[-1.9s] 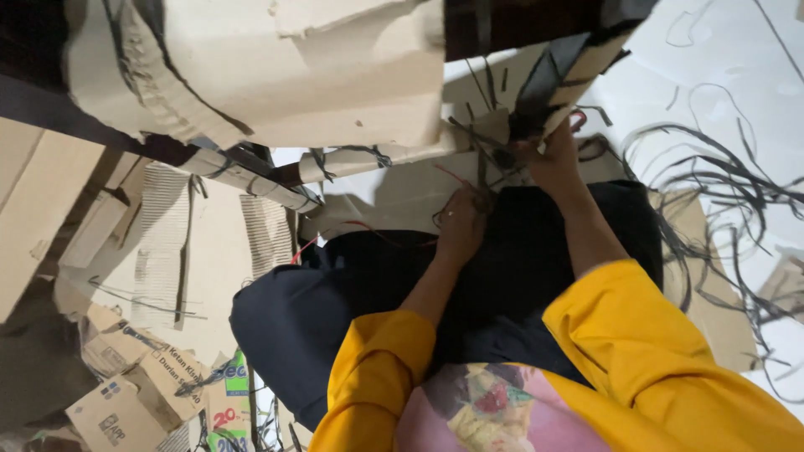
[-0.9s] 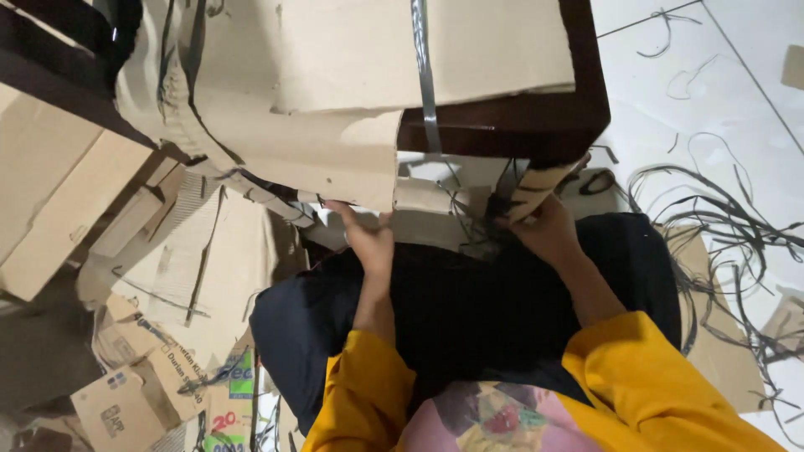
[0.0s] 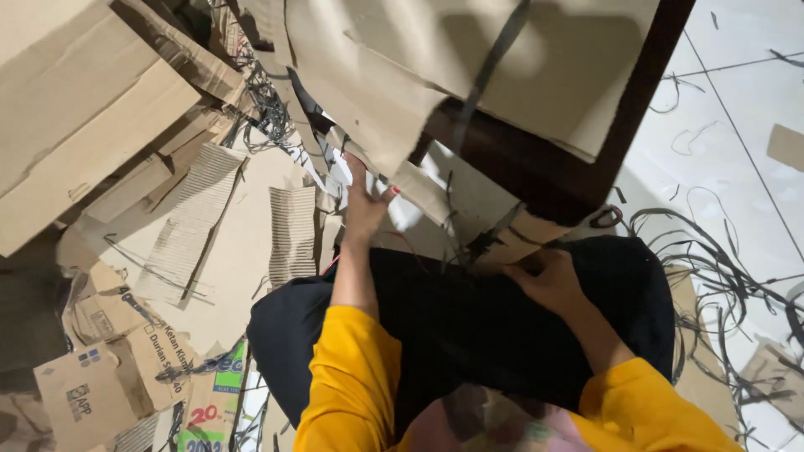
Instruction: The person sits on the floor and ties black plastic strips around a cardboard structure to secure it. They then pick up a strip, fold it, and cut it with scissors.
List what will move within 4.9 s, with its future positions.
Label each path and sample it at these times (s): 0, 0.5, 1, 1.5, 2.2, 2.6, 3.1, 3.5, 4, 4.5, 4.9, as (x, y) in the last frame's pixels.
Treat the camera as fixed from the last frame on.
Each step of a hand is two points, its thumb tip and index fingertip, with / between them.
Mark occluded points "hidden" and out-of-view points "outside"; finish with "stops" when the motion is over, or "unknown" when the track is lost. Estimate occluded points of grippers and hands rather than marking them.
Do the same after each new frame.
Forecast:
dark wooden chair wrapped in cardboard: (465, 82) (462, 53) (404, 70) (380, 61) (385, 57) (424, 47) (450, 26) (375, 83) (300, 73) (412, 6) (412, 6)
left hand: (408, 185)/(354, 149) (359, 165)/(335, 137) (284, 241)/(261, 225) (350, 251)/(319, 242) (308, 251)/(281, 242) (296, 244)/(271, 226) (308, 210)/(283, 193) (306, 190)/(272, 174) (314, 158)/(298, 148) (369, 202)/(313, 184) (451, 296)/(446, 275)
right hand: (504, 264)/(513, 256) (439, 253)/(449, 246) (378, 268)/(363, 241) (554, 135)/(583, 108) (537, 155)/(552, 143) (553, 197)/(566, 195) (575, 167)/(590, 179) (560, 161)/(585, 149) (547, 133)/(580, 115) (505, 187)/(543, 166) (549, 254)/(550, 244)

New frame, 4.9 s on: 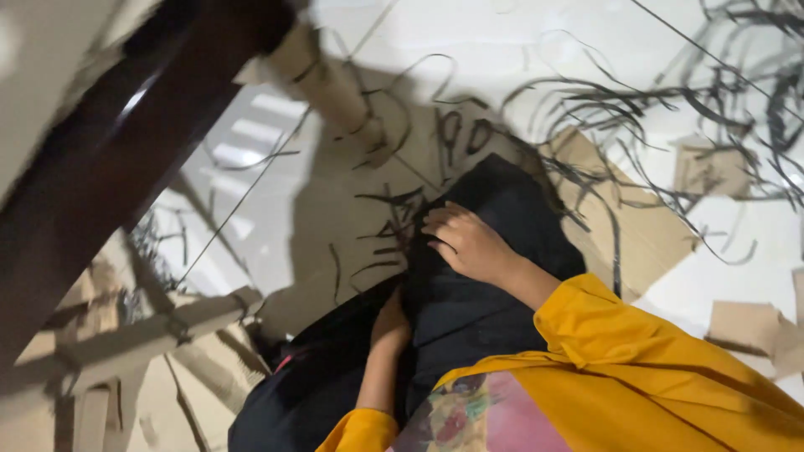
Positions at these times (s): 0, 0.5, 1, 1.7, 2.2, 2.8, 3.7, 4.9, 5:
black plastic strip: hidden (568, 177) (507, 238) (477, 294) (465, 263) (514, 270) (481, 229) (395, 321) (367, 306)
left hand: (397, 304)/(383, 284) (402, 300)/(382, 273) (465, 262)/(477, 241) (374, 275)/(386, 289) (466, 283)/(466, 290) (512, 293)/(521, 295) (499, 222)/(490, 216) (328, 326)/(334, 328) (302, 340)/(308, 351)
right hand: (428, 243)/(425, 232) (577, 199)/(584, 182) (509, 246)/(500, 245) (604, 245)/(608, 264) (477, 287)/(461, 284) (546, 148)/(544, 145) (520, 263)/(514, 269) (478, 252)/(470, 245) (460, 267)/(452, 255)

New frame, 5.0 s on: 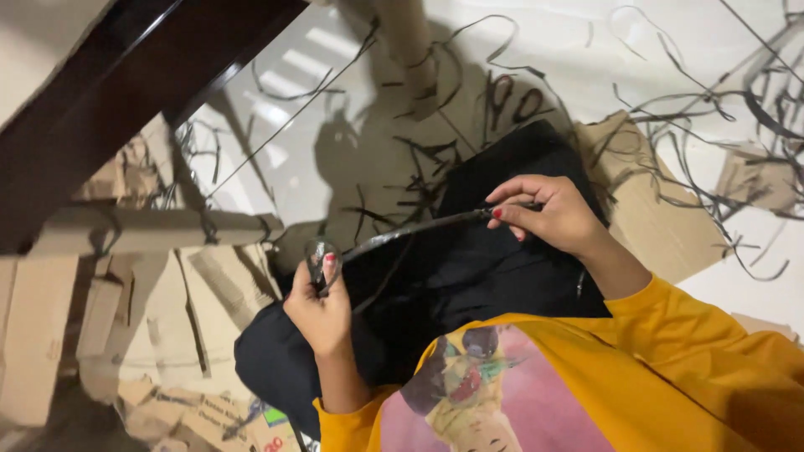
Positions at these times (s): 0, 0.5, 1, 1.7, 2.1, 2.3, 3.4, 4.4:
black plastic strip: (396, 235) (407, 255) (383, 235) (398, 237) (405, 250) (414, 254) (410, 247) (422, 255)
left hand: (326, 257)/(330, 269) (412, 255)/(406, 249) (400, 239)/(392, 232) (409, 243)/(395, 239) (408, 249)/(398, 242) (407, 254)/(403, 249) (417, 255)/(405, 242) (417, 264)/(413, 254)
right hand: (496, 211)/(489, 199) (423, 238)/(416, 231) (399, 237)/(398, 233) (400, 235)/(406, 230) (423, 241)/(419, 241) (423, 245)/(423, 250) (412, 249)/(422, 242) (427, 255)/(423, 251)

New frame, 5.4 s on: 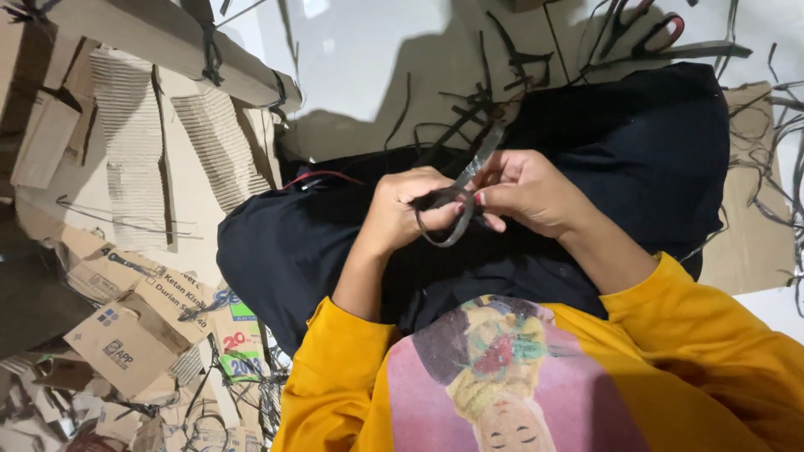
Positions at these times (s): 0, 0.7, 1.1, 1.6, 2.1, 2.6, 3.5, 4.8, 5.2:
black plastic strip: (457, 195) (464, 194) (464, 190) (458, 190) (462, 189) (426, 172) (435, 166) (415, 141) (403, 146)
left hand: (466, 206)/(461, 198) (451, 206)/(447, 203) (461, 199)/(455, 191) (464, 199)/(455, 189) (461, 187)/(454, 188) (400, 147)/(421, 146) (440, 162)/(442, 165) (442, 156)/(426, 141) (426, 150)/(425, 154)
right hand: (474, 204)/(472, 187) (462, 199)/(460, 182) (463, 189)/(457, 176) (465, 185)/(468, 172) (480, 181)/(472, 159) (483, 161)/(467, 143) (451, 163)/(463, 121) (437, 149)/(441, 139) (433, 154)/(427, 153)

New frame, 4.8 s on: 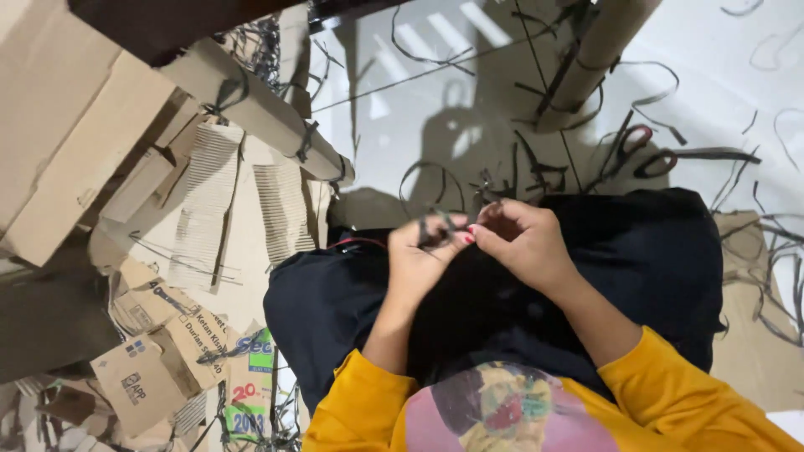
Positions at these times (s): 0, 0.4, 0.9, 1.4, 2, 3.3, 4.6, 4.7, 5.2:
black plastic strip: (455, 222) (444, 224) (448, 229) (449, 231) (455, 234) (462, 216) (480, 237) (488, 241) (436, 244)
left hand: (476, 237)/(464, 223) (464, 231)/(462, 234) (464, 233)/(463, 239) (458, 238)/(459, 238) (464, 241)/(465, 235) (413, 222)/(420, 234) (456, 273)/(443, 264) (460, 280)/(440, 286) (338, 211)/(351, 226)
right hand: (472, 231)/(476, 223) (469, 234)/(465, 233) (467, 239)/(470, 229) (472, 240)/(474, 232) (477, 237)/(476, 238) (574, 157)/(579, 189) (539, 197)/(533, 206) (574, 162)/(578, 201) (515, 248)/(522, 255)

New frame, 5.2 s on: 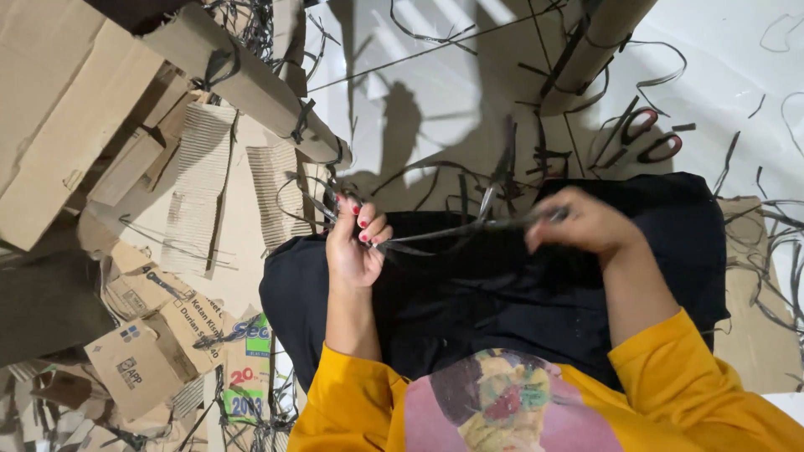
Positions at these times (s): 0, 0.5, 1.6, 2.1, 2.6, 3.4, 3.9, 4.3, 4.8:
black plastic strip: (440, 232) (362, 230) (442, 207) (446, 227) (425, 199) (420, 196) (441, 217) (414, 204) (394, 195)
left hand: (340, 197)/(353, 213) (278, 214)/(283, 208) (432, 203)/(459, 201) (438, 217)/(434, 198) (292, 206)/(307, 204) (378, 202)/(383, 182) (416, 191)/(434, 191) (360, 184)/(379, 174) (346, 188)/(360, 176)
right hand: (520, 237)/(527, 244) (712, 132)/(690, 130) (490, 195)/(486, 190) (483, 222)/(487, 207) (580, 178)/(583, 161) (573, 179)/(578, 148) (482, 241)/(496, 246) (515, 237)/(525, 229) (557, 150)/(555, 149)

